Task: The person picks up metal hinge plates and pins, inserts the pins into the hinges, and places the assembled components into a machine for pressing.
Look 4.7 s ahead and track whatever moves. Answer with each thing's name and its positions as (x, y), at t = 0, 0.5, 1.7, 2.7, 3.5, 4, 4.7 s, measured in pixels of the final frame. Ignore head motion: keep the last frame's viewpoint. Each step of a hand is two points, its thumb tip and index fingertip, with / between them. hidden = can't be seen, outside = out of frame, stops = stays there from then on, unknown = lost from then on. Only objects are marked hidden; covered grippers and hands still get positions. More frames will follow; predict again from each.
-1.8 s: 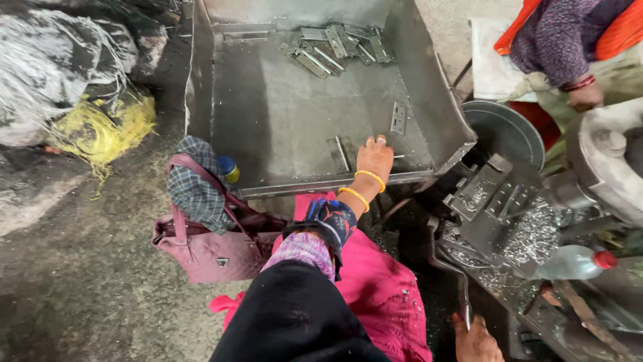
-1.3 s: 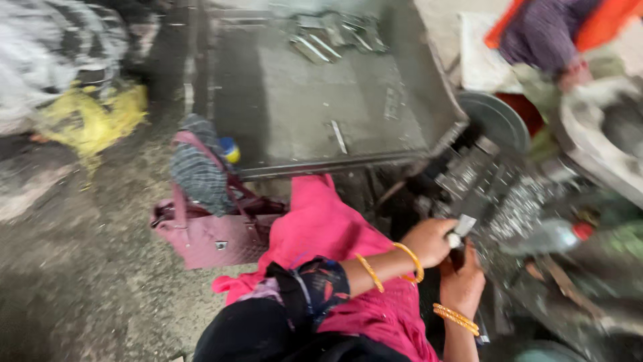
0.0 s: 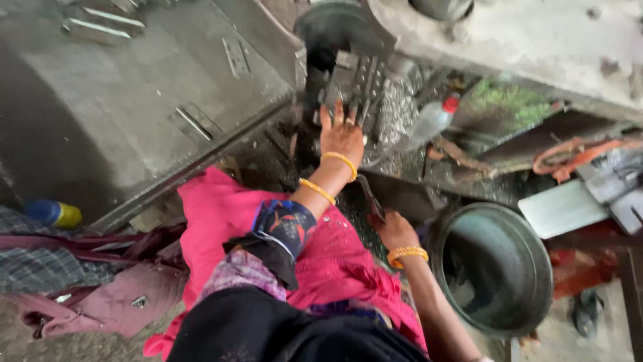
steel hinge with pin: (354, 111) (359, 111) (360, 105) (364, 87) (364, 87) (353, 123) (355, 112)
left hand: (359, 135)/(357, 119) (355, 135)/(351, 122) (354, 128)/(353, 120) (359, 111)/(360, 97) (377, 131)/(374, 127) (352, 145)/(353, 128) (355, 141)/(350, 126)
right hand: (370, 215)/(385, 214) (382, 212)/(392, 215) (377, 215)/(390, 217) (365, 226)/(378, 234) (371, 212)/(387, 209) (369, 209)/(388, 208) (366, 225)/(380, 228)

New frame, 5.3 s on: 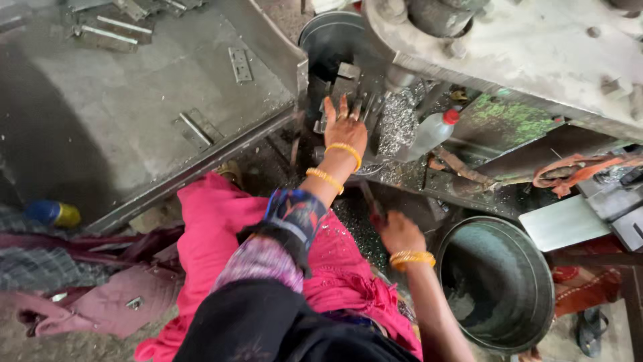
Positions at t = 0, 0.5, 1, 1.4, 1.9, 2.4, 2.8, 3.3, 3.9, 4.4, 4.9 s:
bent metal lever handle: (366, 190) (366, 186) (370, 181) (360, 188) (362, 167) (362, 167) (362, 167) hidden hidden (365, 188) (360, 195)
steel hinge with pin: (362, 106) (361, 98) (361, 92) hidden hidden hidden hidden hidden hidden hidden hidden
folded steel hinge with holes: (240, 65) (240, 65) (240, 65) (240, 65) (240, 65) (245, 56) (239, 79) (355, 170) (350, 131) (352, 114) (354, 100)
open steel hinge with pin: (196, 129) (196, 129) (196, 129) (196, 129) (213, 105) (197, 118) stops
left hand: (354, 128)/(355, 116) (356, 122)/(356, 104) (364, 113)/(361, 104) (333, 104)/(334, 91) (213, 100)/(217, 95) (249, 74)/(247, 75) (226, 81)/(221, 76) (350, 190)/(350, 174) (351, 142)/(348, 130) (354, 142)/(350, 130) (356, 126)/(353, 119)
right hand: (377, 218)/(390, 224) (373, 212)/(391, 216) (379, 205)/(397, 211) (368, 222)/(380, 223) (403, 156)/(414, 161) (402, 165)/(416, 164) (381, 177)/(391, 173) (355, 209)/(371, 174) (374, 183)/(399, 150) (376, 217)/(386, 211) (369, 227)/(375, 228)

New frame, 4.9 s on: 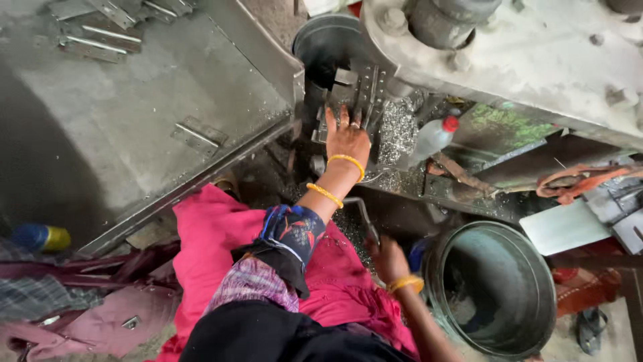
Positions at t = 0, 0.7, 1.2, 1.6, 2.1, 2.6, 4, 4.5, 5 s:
folded steel hinge with holes: (356, 113) (359, 101) (363, 151) (367, 114) (357, 125) (353, 127) hidden hidden hidden
open steel hinge with pin: (198, 136) (198, 136) (198, 136) (198, 136) (198, 136) (198, 136) (198, 136) (214, 114) (222, 111)
left hand: (357, 138)/(354, 130) (358, 129)/(359, 116) (355, 185)/(350, 154) (370, 157)/(369, 153) (359, 146)/(350, 139) (361, 148)/(355, 127) (321, 135)/(323, 126) (212, 129)/(200, 109) (231, 125)/(209, 109)
right hand: (371, 239)/(377, 239) (372, 232)/(385, 236) (371, 222)/(387, 224) (373, 217)/(387, 217) (369, 225)/(383, 219) (364, 240)/(374, 240) (375, 232)/(387, 234) stops

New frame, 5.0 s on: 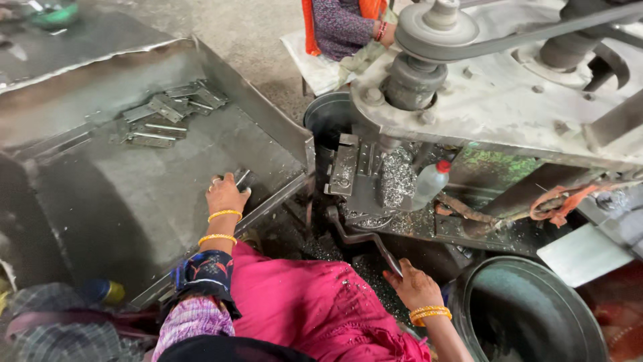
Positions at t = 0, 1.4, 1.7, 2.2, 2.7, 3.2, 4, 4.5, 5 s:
open steel hinge with pin: (241, 180) (218, 205) (227, 199) (349, 194) (351, 178) (351, 171) (360, 157) (362, 169) (356, 188)
left hand: (249, 191)/(230, 181) (210, 197)/(199, 181) (219, 182)/(215, 172) (346, 205)/(340, 193) (354, 198)/(351, 192) (357, 193)/(353, 183) (357, 176)/(356, 171) (373, 207)/(376, 196) (356, 209)/(353, 205)
right hand: (385, 274)/(400, 269) (384, 269)/(398, 266) (378, 264)/(392, 258) (375, 266)/(387, 260) (376, 275)/(388, 272) (379, 277)/(390, 279) (376, 273)/(388, 280) (378, 263)/(392, 256) (379, 256)/(395, 250)

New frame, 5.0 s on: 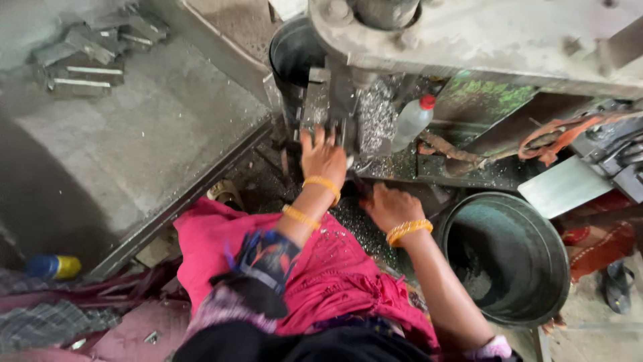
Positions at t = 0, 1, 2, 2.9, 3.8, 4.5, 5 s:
bent metal lever handle: (358, 183) (355, 195) (354, 194) (357, 189) (355, 199) (350, 188) (360, 177)
open steel hinge with pin: (340, 131) (342, 123) (339, 123) (337, 118) (342, 104) hidden hidden
left hand: (340, 156)/(337, 151) (341, 141)/(333, 135) (342, 145)/(336, 134) (333, 140)/(334, 136) (336, 125)/(337, 113) (330, 133)/(332, 114) (214, 155)/(204, 144)
right hand: (364, 206)/(381, 198) (367, 222)/(379, 225) (367, 224)/(379, 228) (367, 218)/(379, 215) (363, 225)/(376, 229) (366, 226)/(379, 224) (376, 186)/(385, 193)

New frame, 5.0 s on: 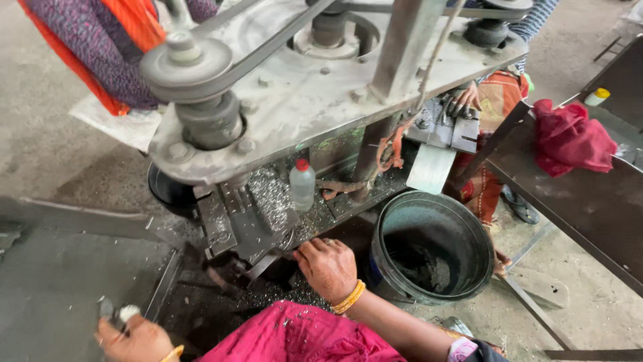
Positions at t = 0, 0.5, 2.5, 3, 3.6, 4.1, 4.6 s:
bent metal lever handle: (281, 254) (285, 257) (302, 277) (302, 277) (317, 284) (287, 289) (295, 287)
left hand: (132, 315)/(115, 311) (154, 307)/(137, 299) (5, 283)/outside (63, 301)/(45, 303) outside outside outside

